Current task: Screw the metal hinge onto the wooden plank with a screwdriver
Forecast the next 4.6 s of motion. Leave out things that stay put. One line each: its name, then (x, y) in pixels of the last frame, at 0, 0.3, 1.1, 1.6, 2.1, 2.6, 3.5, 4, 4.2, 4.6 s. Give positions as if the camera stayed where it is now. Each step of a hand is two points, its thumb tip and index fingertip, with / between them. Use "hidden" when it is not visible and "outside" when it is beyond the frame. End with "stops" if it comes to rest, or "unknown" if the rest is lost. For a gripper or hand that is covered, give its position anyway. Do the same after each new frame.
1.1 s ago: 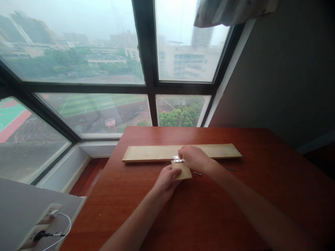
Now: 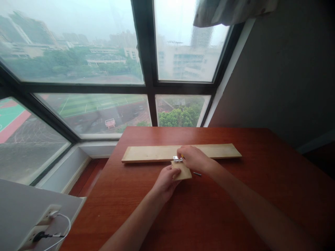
yellow and black screwdriver: hidden hidden (226, 166) (201, 157) (207, 170) (207, 171) (222, 164) (193, 139) (189, 140) (185, 140)
small square wooden board: (182, 171) (182, 171) (182, 171) (182, 171) (182, 171) (180, 170) (176, 177) (173, 178) stops
metal screw: hidden hidden (184, 158) (188, 157) (197, 170) stops
left hand: (183, 171)/(183, 167) (183, 170)/(183, 166) (182, 171)/(183, 166) (182, 171)/(184, 166) (183, 171)/(184, 166) (182, 171)/(182, 167) (171, 176)/(167, 167) (170, 160)/(168, 145) stops
right hand: (185, 159)/(180, 160) (184, 158)/(181, 159) (187, 158)/(184, 160) (192, 155)/(190, 157) (201, 170)/(199, 171) (201, 171)/(198, 172) (211, 144)/(207, 138) (194, 125)/(192, 120) (189, 127)/(188, 124) (185, 127)/(184, 124)

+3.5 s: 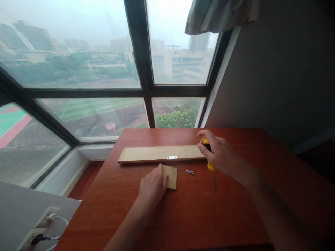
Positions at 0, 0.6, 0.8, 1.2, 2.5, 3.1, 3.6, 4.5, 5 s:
yellow and black screwdriver: (210, 163) (183, 139) (180, 141) (177, 140) (169, 142) stops
left hand: (166, 176)/(162, 168) (165, 161)/(163, 146) stops
right hand: (200, 144)/(197, 138) (183, 126)/(182, 122) (180, 128)/(179, 125) (176, 129)/(176, 126) (162, 129)/(171, 130) (164, 132)/(160, 124) (167, 132)/(163, 125) (166, 132)/(164, 127) (164, 132)/(168, 129)

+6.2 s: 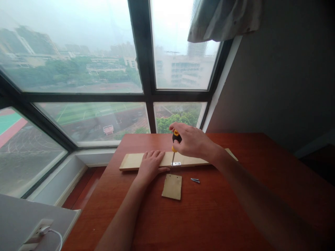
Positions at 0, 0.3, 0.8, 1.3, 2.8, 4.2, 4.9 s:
right hand: (175, 141)/(170, 132) (175, 138)/(171, 131) (173, 139)/(168, 131) (173, 141)/(167, 131) (170, 135)/(173, 130) (170, 133)/(172, 130) (173, 135)/(171, 129)

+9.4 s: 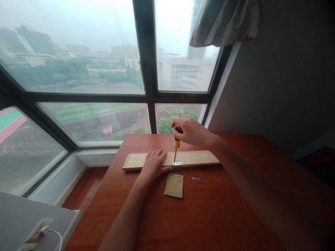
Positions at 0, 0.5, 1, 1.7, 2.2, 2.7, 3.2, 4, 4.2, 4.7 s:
left hand: (171, 168)/(168, 153) (174, 163)/(176, 165) stops

